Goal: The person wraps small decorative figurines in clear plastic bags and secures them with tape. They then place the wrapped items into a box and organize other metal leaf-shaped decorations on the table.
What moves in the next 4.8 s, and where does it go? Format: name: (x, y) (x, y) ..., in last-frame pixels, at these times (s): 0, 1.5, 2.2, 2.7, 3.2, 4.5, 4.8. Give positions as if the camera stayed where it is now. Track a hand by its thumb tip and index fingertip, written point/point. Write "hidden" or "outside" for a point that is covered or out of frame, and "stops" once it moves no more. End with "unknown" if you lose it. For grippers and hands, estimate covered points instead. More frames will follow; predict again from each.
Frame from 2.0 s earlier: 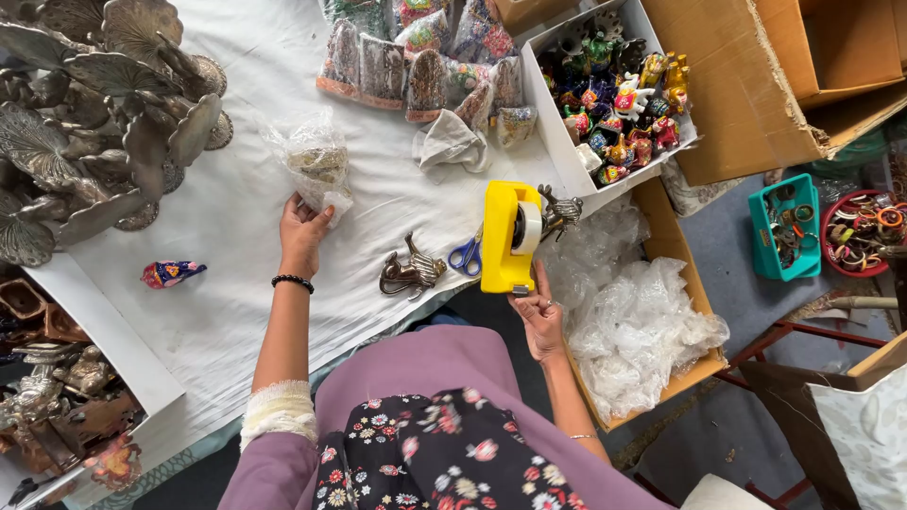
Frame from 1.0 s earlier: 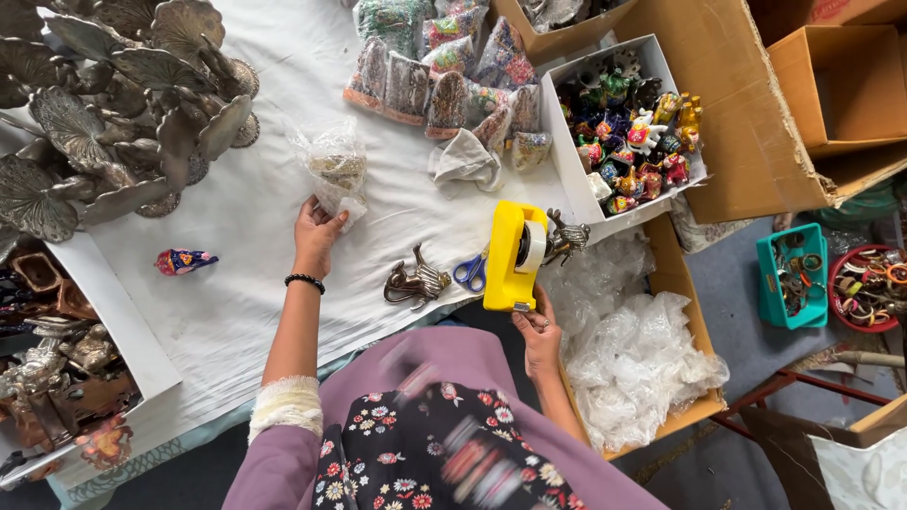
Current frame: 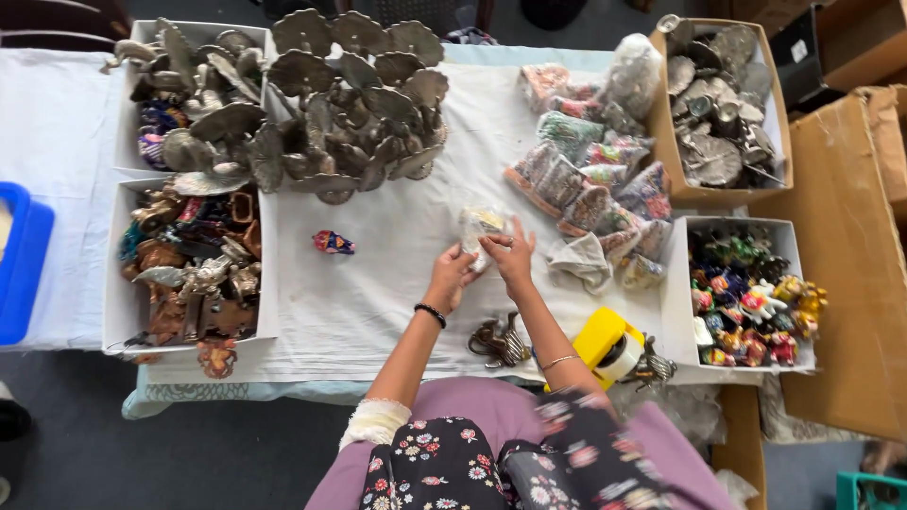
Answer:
yellow tape dispenser: (601, 348) (595, 337) (335, 296) (340, 304) stops
left hand: (475, 254)/(477, 240) (403, 332)/(396, 301) (417, 371)/(415, 357) (488, 307)/(490, 287) (464, 257)/(441, 234) (453, 225)/(450, 233) (469, 237)/(459, 227)
right hand: (477, 241)/(483, 228) (589, 345)/(627, 362) (330, 319)/(342, 275) (581, 333)/(582, 315) (509, 253)/(510, 240) (500, 251)/(510, 231) (518, 235)/(518, 231)

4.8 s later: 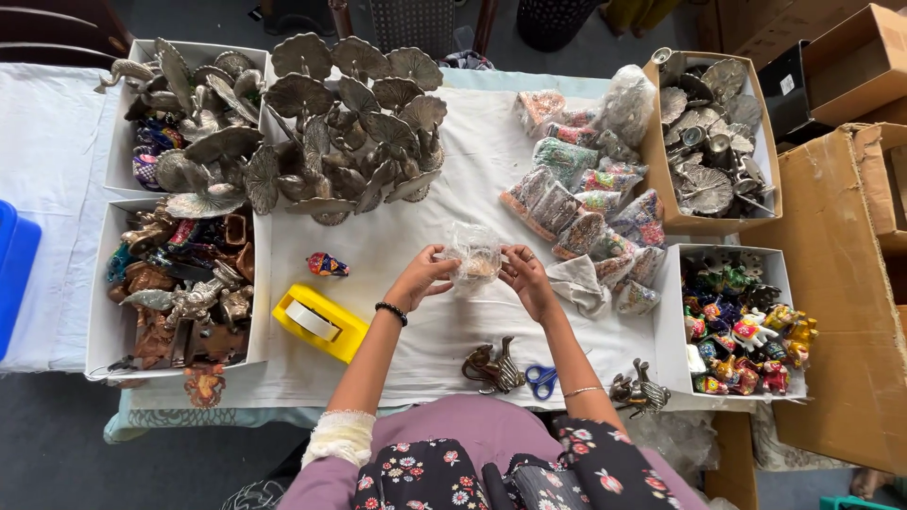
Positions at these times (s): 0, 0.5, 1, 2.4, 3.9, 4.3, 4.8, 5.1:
gold figurine in clear plastic bag: (476, 259) (479, 263) (493, 263) (485, 264) (458, 268) (468, 274) (467, 279) (474, 283)
left hand: (459, 260)/(449, 249) (467, 269)/(457, 241) (470, 281)/(477, 259) (474, 257)/(471, 254) (471, 267)/(462, 258) (463, 274)/(453, 262) (460, 280)/(452, 266) (468, 283)/(459, 269)
right hand: (507, 259)/(508, 254) (491, 258)/(498, 242) (491, 267)/(493, 246) (476, 272)/(476, 250) (444, 281)/(428, 256) (360, 338)/(365, 338) (365, 356)/(382, 353) (380, 366)/(398, 357)

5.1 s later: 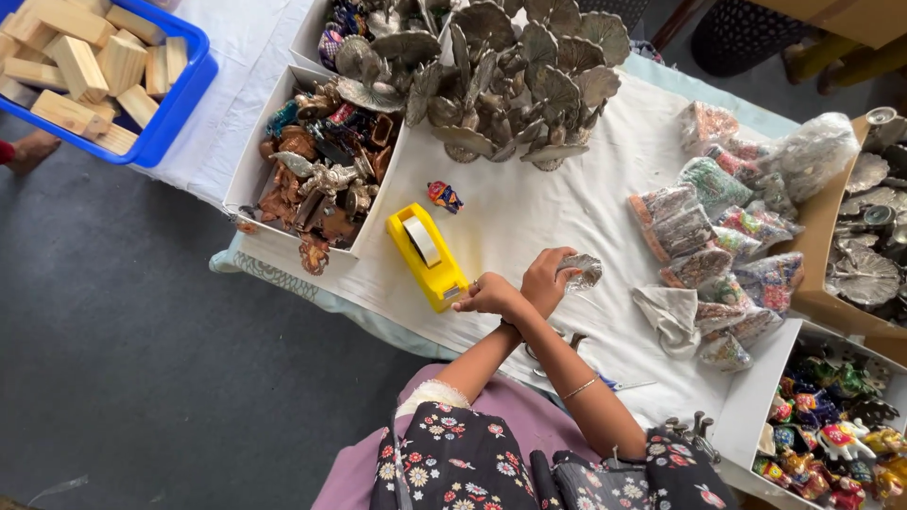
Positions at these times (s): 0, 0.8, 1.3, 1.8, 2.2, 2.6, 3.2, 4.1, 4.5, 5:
gold figurine in clear plastic bag: (580, 271) (590, 253) (608, 263) (606, 256) (596, 253) (599, 274) (587, 277) (595, 280) (592, 311) (582, 266)
grey wiping cloth: (667, 317) (667, 317) (667, 317) (667, 317) (667, 317) (667, 317) (660, 301) (593, 259) (607, 252) (610, 288)
left hand: (576, 268)/(573, 252) (585, 259)/(599, 256) (587, 257)/(604, 245) (578, 251)/(593, 239) (570, 253)/(590, 236) (569, 257)/(570, 254) (571, 277)/(595, 298) (579, 281)/(583, 303) (581, 297)/(592, 322) (561, 261)/(575, 282)
right hand: (455, 308)/(472, 307) (571, 252)/(581, 234) (585, 266)/(608, 269) (581, 259)/(611, 255) (589, 253)/(590, 249) (649, 300)/(657, 263) (657, 319)/(666, 307) (590, 289)/(607, 274) (621, 256)/(625, 245) (603, 299)/(609, 272)

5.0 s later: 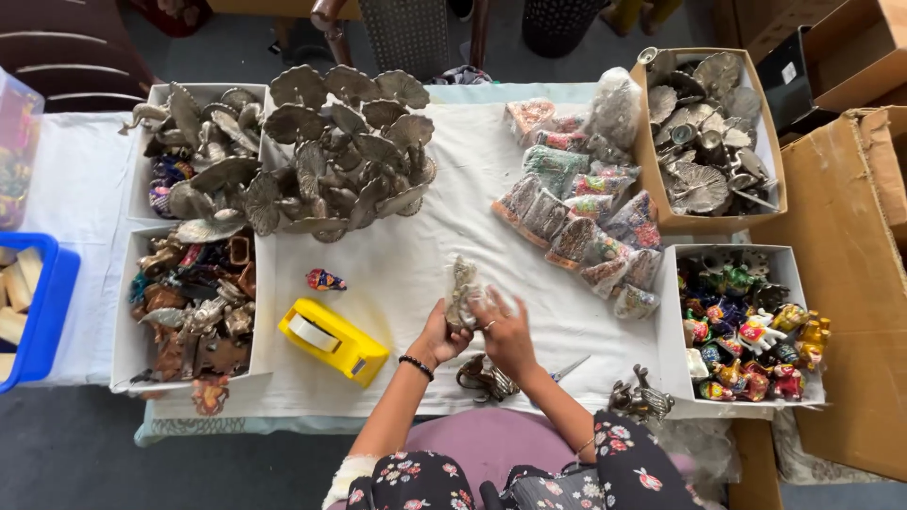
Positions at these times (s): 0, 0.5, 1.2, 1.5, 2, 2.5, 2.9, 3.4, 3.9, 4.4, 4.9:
gold figurine in clear plastic bag: (461, 295) (510, 262) (499, 154) (514, 140) stops
grey wiping cloth: (492, 303) (525, 278) (496, 259) (492, 255) (490, 264) (491, 270) (489, 269) (452, 264) (489, 266) (586, 265) (586, 265)
blue painted elephant figurine: (326, 280) (326, 280) (326, 280) (326, 280) (326, 280) (327, 269) (399, 235) (436, 259) (474, 284) (470, 280) (469, 297)
left hand: (452, 295)/(471, 308) (502, 265)/(498, 245) (488, 159)/(489, 137) (498, 156)/(503, 121) (470, 273)/(466, 251) (355, 279)/(335, 258) (412, 254)/(415, 233) (473, 280)/(467, 257) (474, 306)/(454, 259) (466, 295)/(462, 267) (461, 310)/(457, 286)
right hand: (485, 317)/(473, 294) (524, 266)/(519, 268) (498, 268)/(501, 262) (495, 267)/(497, 260) (493, 276)/(493, 262) (491, 279)/(493, 266) (492, 280)/(493, 268) (459, 264)/(457, 252) (493, 262)/(492, 264) (706, 404)/(730, 397) (627, 429)/(623, 420)

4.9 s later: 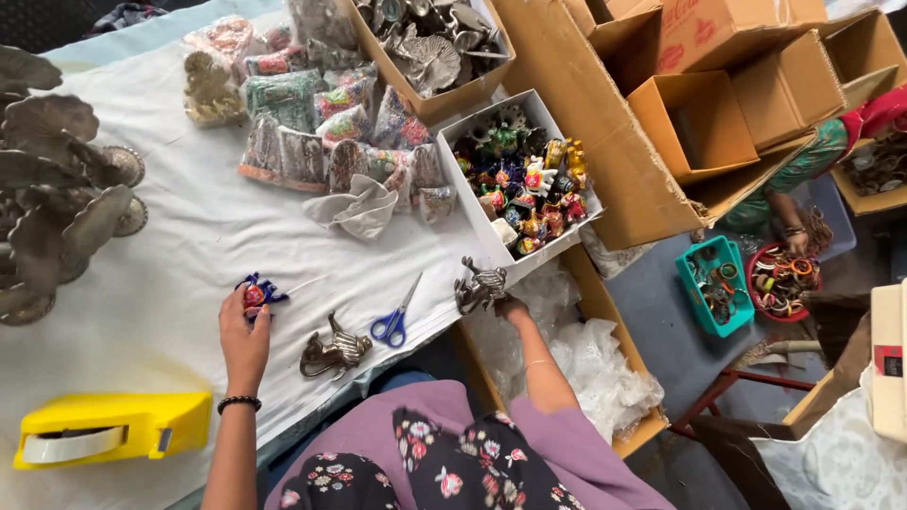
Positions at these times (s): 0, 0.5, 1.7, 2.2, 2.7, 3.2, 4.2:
blue painted elephant figurine: (258, 295) (261, 293) (261, 293) (261, 293) (261, 293) (267, 269) (255, 273)
crumpled wad of clear plastic: hidden (555, 310) (363, 295) (414, 312) hidden hidden hidden
left hand: (265, 309)/(245, 285) (343, 300)/(340, 280) (292, 265)/(355, 230) (322, 302)/(377, 263) (237, 334)/(266, 285) (291, 287)/(267, 249) (279, 294)/(255, 256)
right hand: (496, 306)/(491, 300) (590, 299)/(598, 298) (443, 320)/(445, 299) (480, 298)/(474, 284) (510, 333)/(523, 309) (483, 295)/(488, 281) (488, 300)/(514, 277)

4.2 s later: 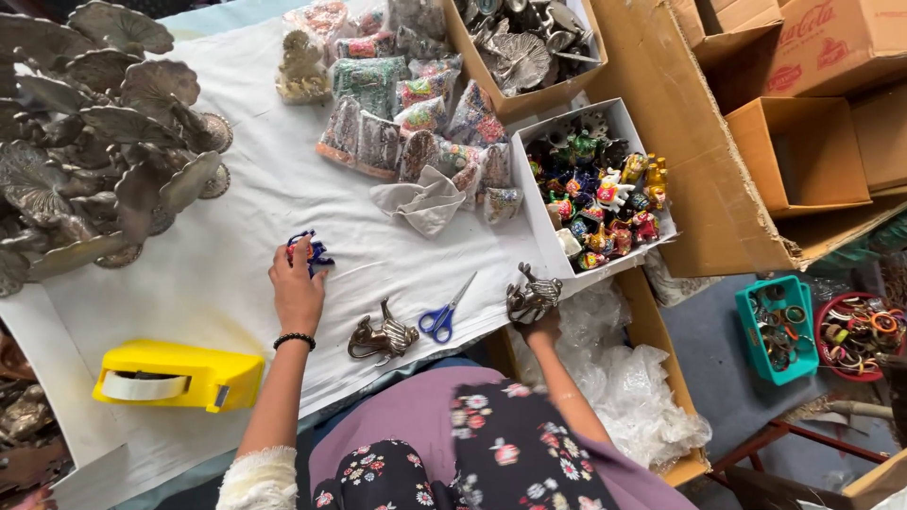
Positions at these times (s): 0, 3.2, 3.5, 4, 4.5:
blue painted elephant figurine: (306, 254) (300, 268) (281, 252) (258, 250) (361, 195)
small clear plastic bag: hidden (251, 269) (298, 277) (291, 256) (295, 235)
left hand: (325, 277)/(309, 237) (271, 288)/(263, 290) (297, 293)/(296, 273) (270, 242)/(253, 231) (271, 236)/(281, 214)

